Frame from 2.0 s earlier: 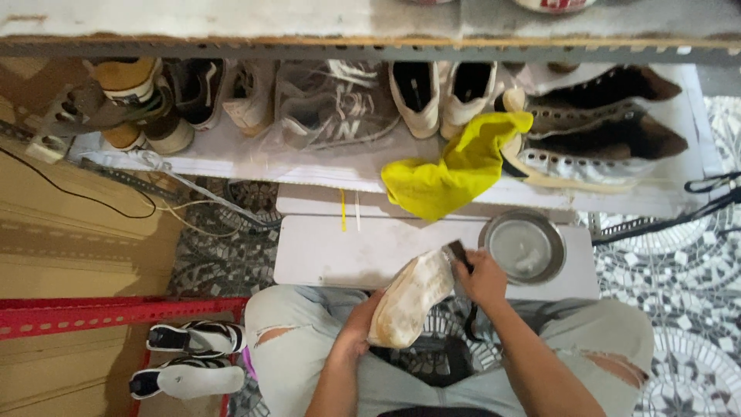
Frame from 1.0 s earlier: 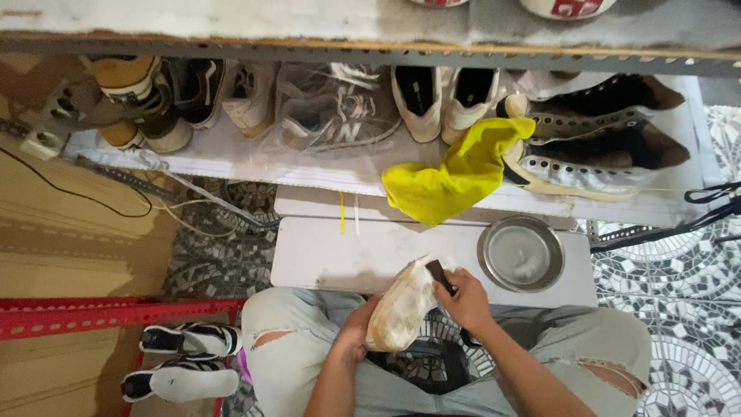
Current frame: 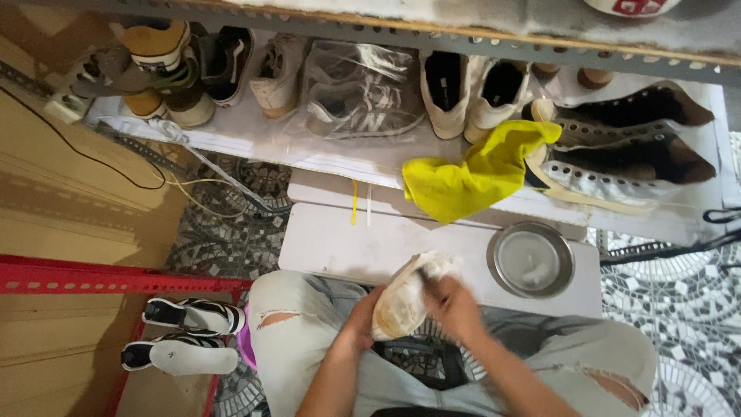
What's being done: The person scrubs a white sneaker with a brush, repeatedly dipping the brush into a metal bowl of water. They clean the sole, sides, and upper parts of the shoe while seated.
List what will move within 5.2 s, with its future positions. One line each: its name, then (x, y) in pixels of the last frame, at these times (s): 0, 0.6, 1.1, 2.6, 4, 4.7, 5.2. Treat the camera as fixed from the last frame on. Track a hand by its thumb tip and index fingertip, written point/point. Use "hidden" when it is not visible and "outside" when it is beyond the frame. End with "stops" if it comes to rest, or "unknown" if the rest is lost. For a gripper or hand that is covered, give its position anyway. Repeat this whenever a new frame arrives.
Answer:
white sneaker with tan sole: (406, 298) (418, 290) (409, 302) (421, 301) (432, 276) (426, 278) (422, 276)
black scrubbing brush: (431, 285) (401, 310) (436, 274) (448, 290) (465, 277) (454, 269) (446, 274)
left hand: (391, 287)/(402, 294) (390, 288)/(398, 289) (389, 286)/(400, 293) (404, 290)/(403, 310) (424, 278)/(404, 298) (414, 276)/(398, 298) (409, 273)/(398, 294)
right hand: (425, 295)/(433, 298) (401, 324)/(406, 319) (429, 281)/(437, 280) (445, 302)/(458, 298) (456, 281)/(476, 259) (439, 294)/(462, 247) (427, 291)/(444, 252)

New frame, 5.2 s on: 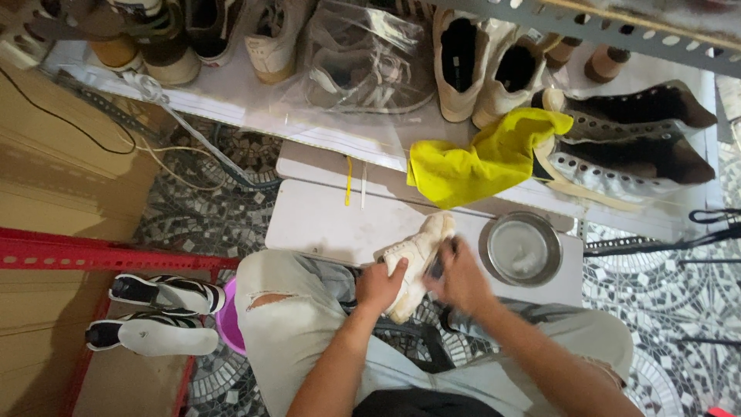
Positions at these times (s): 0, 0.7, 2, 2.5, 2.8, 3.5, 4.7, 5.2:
white sneaker with tan sole: (417, 263) (421, 261) (414, 270) (414, 273) (415, 277) (415, 272) (418, 272) (418, 278)
black scrubbing brush: (441, 262) (413, 304) (430, 271) (443, 248) (446, 242) (440, 271) (441, 265) (448, 252)
right hand: (421, 277)/(440, 239) (397, 327)/(412, 286) (406, 288)/(432, 261) (429, 256)/(447, 231) (432, 247)/(447, 228) (435, 279)/(447, 251) (417, 273)/(443, 247) (427, 256)/(454, 238)

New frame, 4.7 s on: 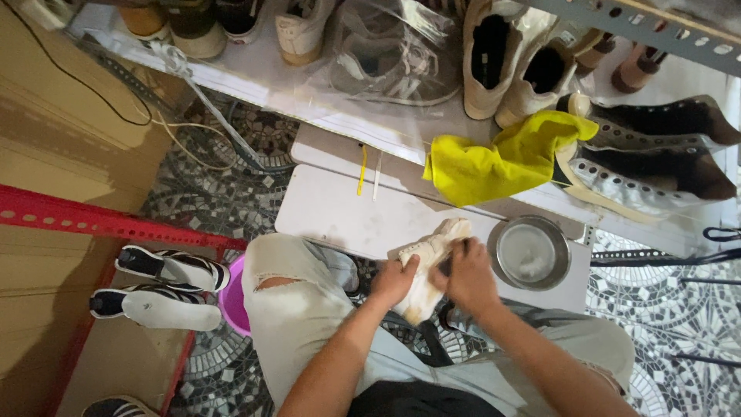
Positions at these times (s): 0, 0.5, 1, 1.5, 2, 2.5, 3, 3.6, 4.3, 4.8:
white sneaker with tan sole: (426, 266) (426, 272) (432, 266) (437, 262) (430, 269) (433, 270) (441, 272) (429, 285) (423, 271) (426, 269)
black scrubbing brush: (450, 262) (458, 249) (443, 280) (433, 301) (470, 248) (540, 268) (537, 259) (451, 276) (446, 282) (451, 288)
left hand: (416, 255)/(407, 275) (415, 259)/(406, 276) (419, 262)/(408, 283) (420, 260)/(407, 282) (416, 259)/(402, 279) (429, 273)/(411, 278) (441, 266)/(420, 272) (402, 266)/(413, 279) (405, 258)/(412, 258) (414, 249)/(416, 263)
right hand: (426, 267)/(453, 244) (438, 251)/(466, 236) (439, 277)/(451, 263) (414, 313)/(434, 286) (453, 245)/(475, 238) (561, 273)/(538, 255) (545, 262)/(533, 261) (462, 283)/(454, 267) (443, 290)/(441, 273) (451, 300)/(456, 295)

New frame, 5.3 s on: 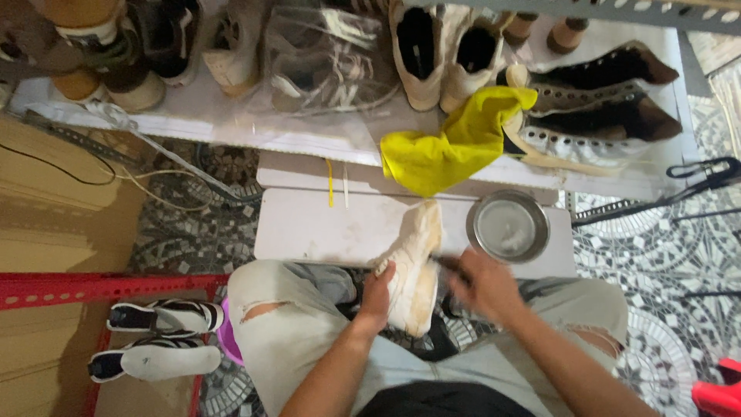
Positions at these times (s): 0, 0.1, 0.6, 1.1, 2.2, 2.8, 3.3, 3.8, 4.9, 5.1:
white sneaker with tan sole: (412, 268) (413, 269) (420, 277) (418, 275) (418, 268) (420, 263) (426, 263) (440, 234) (419, 240) (408, 238)
black scrubbing brush: (449, 265) (450, 264) (469, 252) (443, 292) (435, 285) (464, 240) (492, 227) (529, 243) (504, 254) (478, 257)
left hand: (394, 257)/(398, 267) (394, 256)/(398, 267) (401, 269)/(406, 269) (398, 269)/(405, 270) (403, 258)/(405, 261) (404, 273)/(405, 285) (415, 285)/(410, 271) (422, 258)/(422, 258) (396, 239)/(393, 236) (386, 235)/(388, 235)
right hand: (450, 276)/(452, 265) (447, 273)/(451, 265) (468, 267)/(468, 246) (449, 305)/(449, 290) (440, 292)/(438, 285) (458, 252)/(472, 250) (482, 235)/(499, 237) (537, 243)/(538, 243) (513, 252)/(501, 236) (490, 258)/(478, 234)

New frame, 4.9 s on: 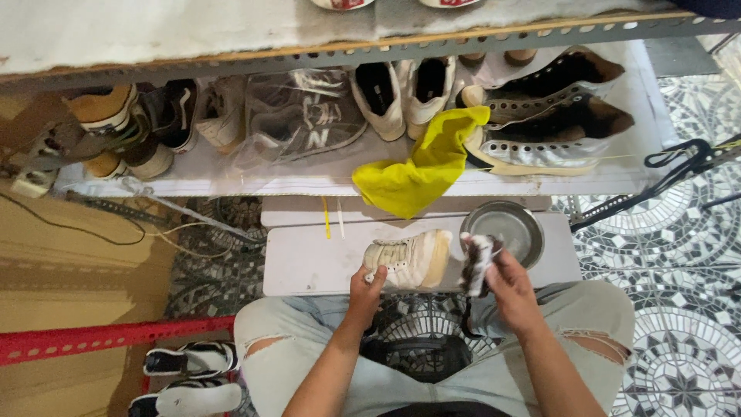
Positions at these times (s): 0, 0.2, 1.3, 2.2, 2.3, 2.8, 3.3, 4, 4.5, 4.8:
white sneaker with tan sole: (409, 261) (398, 259) (386, 262) (378, 260) (379, 259) (381, 262) (379, 263) (380, 264) (373, 262) (373, 261)
black scrubbing brush: (478, 265) (449, 271) (432, 271) (499, 239) (497, 240) (498, 236) (480, 241) (407, 275) (401, 279) (402, 278)
left hand: (385, 262)/(385, 259) (375, 259)/(380, 259) (387, 276)/(387, 251) (368, 283)/(350, 263) (372, 284)/(352, 262) (382, 290)/(361, 269) (376, 293)/(363, 270) (379, 292)/(362, 271) (364, 288)/(350, 272) (364, 285)/(350, 268)
right hand: (485, 262)/(475, 248) (460, 270)/(447, 249) (441, 268)/(434, 255) (501, 249)/(504, 232) (503, 252)/(501, 234) (506, 250)/(505, 230) (484, 253)/(489, 236) (412, 283)/(407, 265) (411, 291)/(400, 269) (412, 288)/(401, 268)

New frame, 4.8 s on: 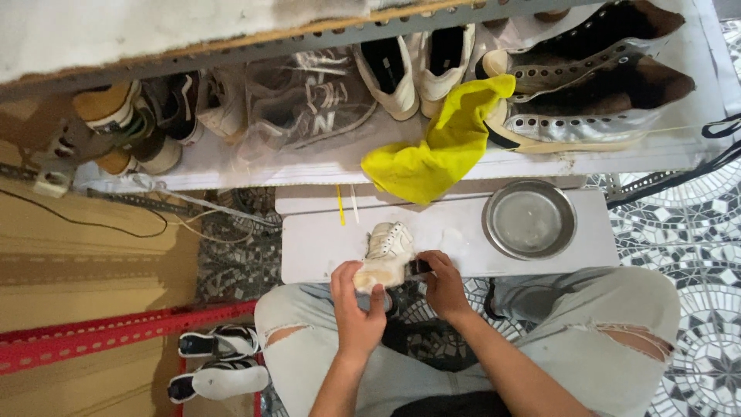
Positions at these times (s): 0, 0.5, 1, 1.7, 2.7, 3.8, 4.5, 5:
white sneaker with tan sole: (386, 257) (382, 252) (382, 257) (382, 256) (376, 253) (387, 261) (389, 254) (405, 248)
black scrubbing brush: (419, 268) (422, 258) (419, 261) (421, 261) (415, 260) (403, 260) (425, 268) (418, 276)
left hand: (377, 284)/(362, 265) (366, 276)/(352, 258) (371, 286)/(357, 266) (368, 281)/(356, 263) (368, 271)/(352, 251) (384, 298)/(371, 269) (412, 278)/(395, 256) (428, 281)/(407, 259)
right hand: (430, 277)/(419, 257) (430, 269)/(422, 251) (415, 267)/(417, 263) (430, 270)/(422, 252) (421, 265)/(412, 253) (416, 270)/(401, 250) (425, 281)/(427, 260) (430, 295)/(428, 268)

